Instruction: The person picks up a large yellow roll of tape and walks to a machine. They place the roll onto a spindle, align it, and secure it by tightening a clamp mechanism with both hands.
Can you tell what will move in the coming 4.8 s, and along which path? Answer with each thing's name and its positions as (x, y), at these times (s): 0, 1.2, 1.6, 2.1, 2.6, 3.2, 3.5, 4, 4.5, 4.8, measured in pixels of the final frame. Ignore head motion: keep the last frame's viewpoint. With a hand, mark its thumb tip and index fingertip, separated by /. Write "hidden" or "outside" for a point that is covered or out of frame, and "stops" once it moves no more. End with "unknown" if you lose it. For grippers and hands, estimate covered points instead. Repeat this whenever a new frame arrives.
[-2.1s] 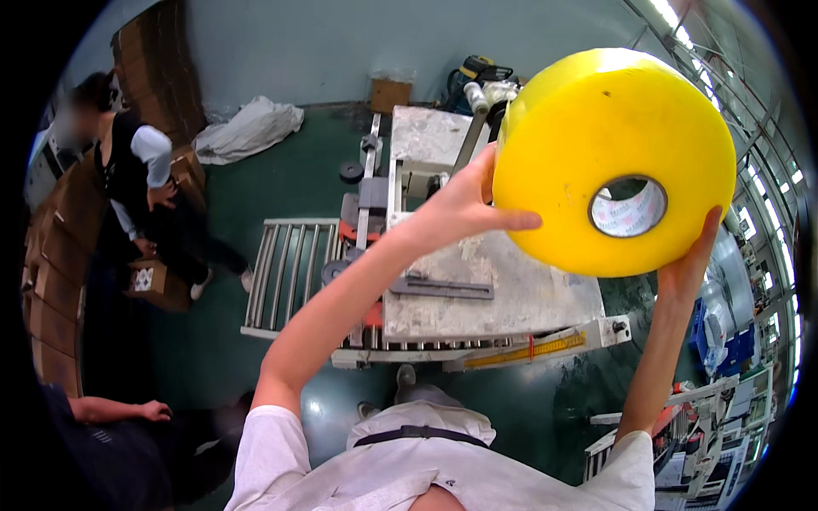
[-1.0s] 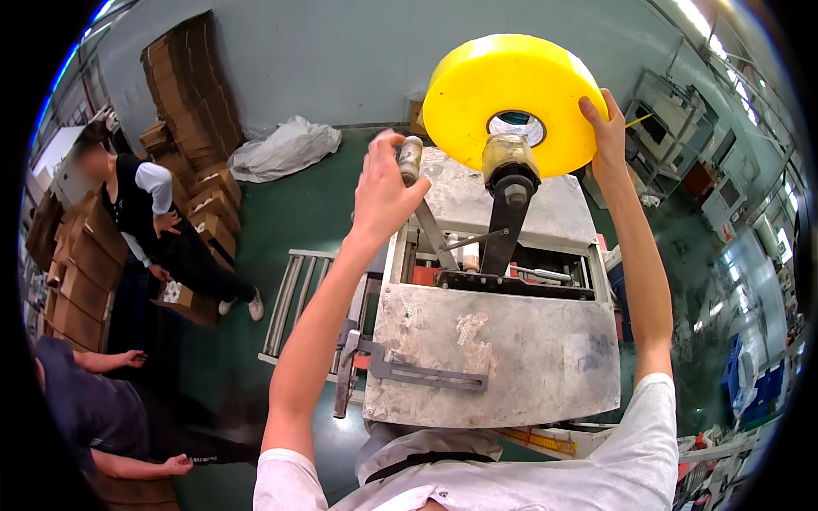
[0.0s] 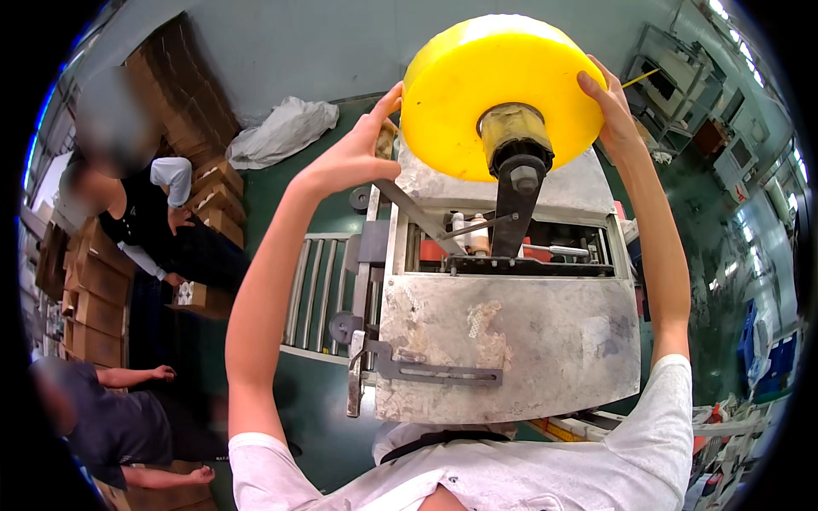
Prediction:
large yellow tape roll: (502, 98) (509, 107) (510, 110) (503, 110) (518, 113) (511, 114) (509, 112) (516, 116) (525, 110) (514, 111)
metal lever arm with roller: (401, 199) (408, 202) (412, 199) (411, 199) (413, 205) (405, 203) (411, 200) (426, 205) stops
left hand: (392, 166)/(399, 86) (399, 160)/(407, 89) (409, 145)/(413, 80) (406, 141)/(406, 96) (399, 151)/(412, 116) (401, 150)/(416, 102) (406, 145)/(412, 98) (420, 135)/(416, 85) (482, 141)/(453, 29) (440, 127)/(418, 56)
right hand: (578, 74)/(567, 72) (586, 82)/(578, 83) (600, 85)/(581, 89) (590, 99)/(565, 92) (595, 63)/(568, 57) (600, 59)/(572, 59) (596, 72)/(570, 71) (606, 81)/(576, 79) (544, 166)/(611, 84) (526, 157)/(597, 71)

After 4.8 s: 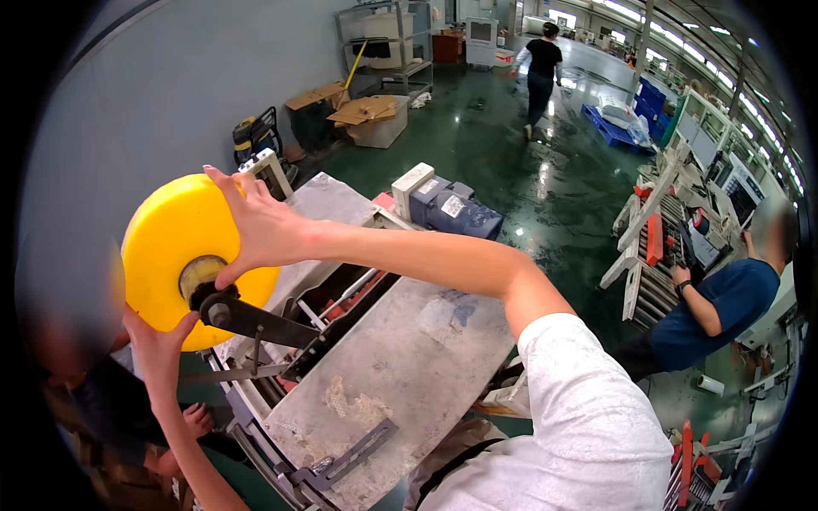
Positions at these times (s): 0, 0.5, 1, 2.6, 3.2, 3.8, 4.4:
left hand: (180, 314)/(131, 281) (191, 299)/(128, 262) (202, 305)/(120, 271) (161, 283)/(158, 268) (137, 266)/(156, 259) (131, 281)/(150, 278) (131, 289)/(146, 276)
right hand: (225, 288)/(214, 169) (240, 279)/(216, 168) (240, 279)/(219, 172) (250, 176)/(246, 180) (253, 174)/(251, 186) (247, 166)/(238, 185) (251, 175)/(249, 198)

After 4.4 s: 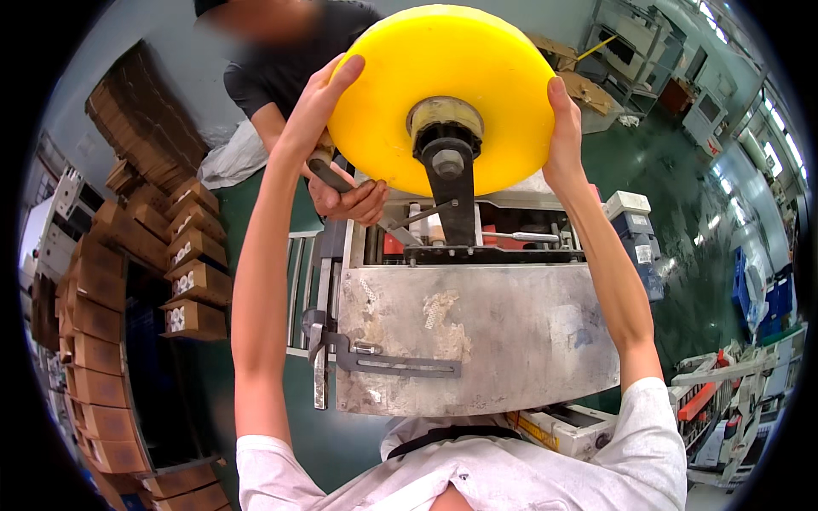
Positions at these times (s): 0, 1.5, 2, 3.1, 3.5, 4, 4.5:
left hand: (362, 58)/(370, 62) (398, 100)/(363, 60) (426, 120)/(364, 29) (422, 123)/(356, 47) (425, 121)/(358, 44) (420, 128)/(364, 39) (411, 144)/(347, 42)
right hand: (560, 75)/(527, 85) (526, 104)/(542, 75) (472, 123)/(533, 42) (466, 116)/(533, 40) (465, 117)/(532, 43) (485, 148)/(562, 68) (479, 144)/(556, 65)

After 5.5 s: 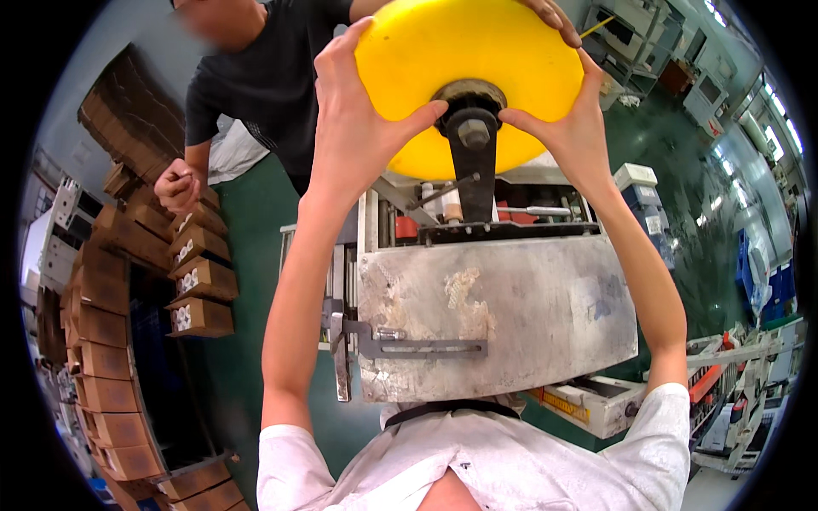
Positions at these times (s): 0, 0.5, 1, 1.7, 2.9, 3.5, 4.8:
large yellow tape roll: (468, 83) (485, 72) (490, 68) (463, 85) (470, 79) (497, 74) (458, 82)
left hand: (434, 111)/(370, 21) (478, 98)/(390, 18) (475, 94)/(393, 20) (421, 123)/(352, 32) (306, 86)/(344, 80) (333, 128)/(352, 117) (390, 36)/(384, 16)
right hand: (506, 114)/(571, 46) (528, 69)/(562, 19) (534, 64)/(574, 19) (499, 122)/(570, 41) (553, 13)/(534, 11) (597, 68)/(574, 65) (564, 91)/(563, 59)

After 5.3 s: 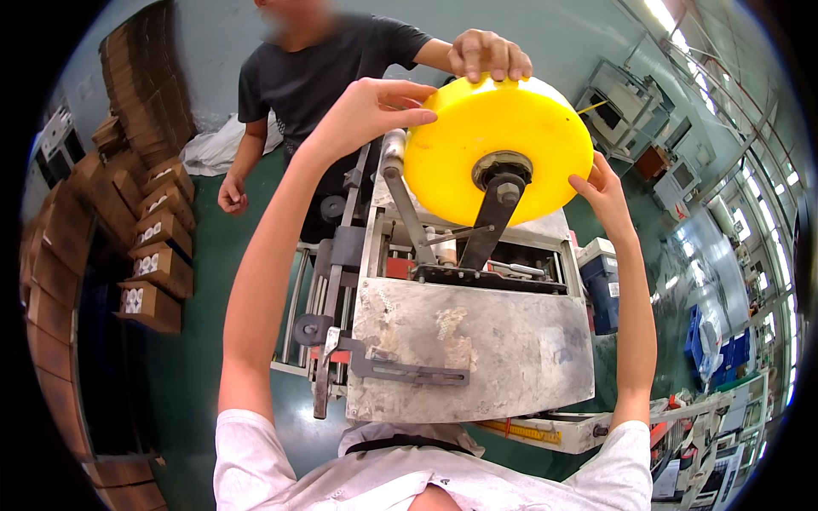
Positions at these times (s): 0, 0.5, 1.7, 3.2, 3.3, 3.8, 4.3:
left hand: (428, 113)/(434, 95) (450, 102)/(451, 86) (514, 103)/(531, 80) (505, 68)/(495, 85) (503, 67)/(498, 85) (447, 82)/(462, 78) (487, 70)/(486, 66)
right hand: (571, 176)/(574, 150) (572, 180)/(576, 153) (565, 95)/(558, 98) (562, 97)/(556, 98) (563, 98)/(557, 98) (582, 114)/(567, 112) (583, 114)/(568, 112)

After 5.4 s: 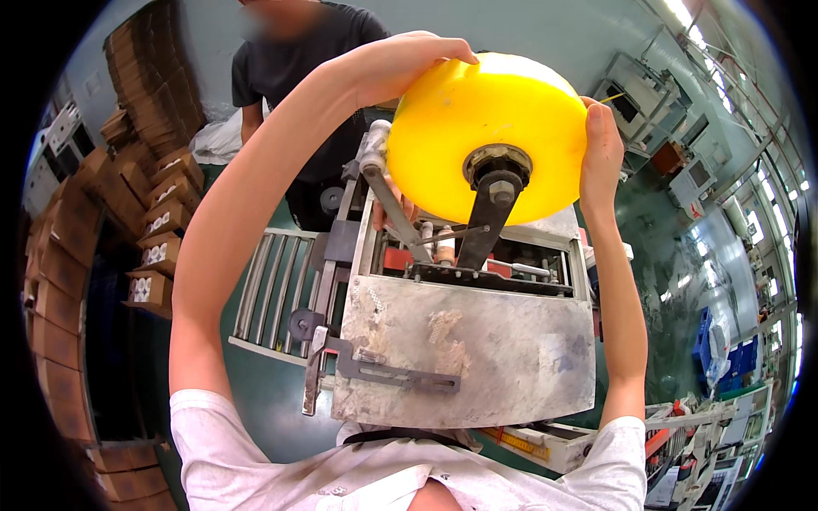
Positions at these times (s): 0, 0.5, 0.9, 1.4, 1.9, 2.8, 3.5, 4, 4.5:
large yellow tape roll: (488, 138) (491, 140) (491, 142) (504, 141) (501, 144) (497, 144) stops
left hand: (475, 61)/(472, 78) (455, 57)/(472, 54) (408, 101)/(427, 73) (403, 122)/(412, 84) (386, 122)/(396, 87) (388, 119)/(389, 85) (378, 125)/(378, 97) (371, 127)/(378, 100) (371, 127)/(379, 106)
right hand: (594, 106)/(574, 103) (606, 133)/(581, 125) (612, 157)/(587, 142) (577, 116)/(569, 83) (560, 99)/(545, 79) (558, 88)/(535, 82) (576, 104)/(558, 107) (580, 113)/(551, 103) (575, 108)/(550, 100)

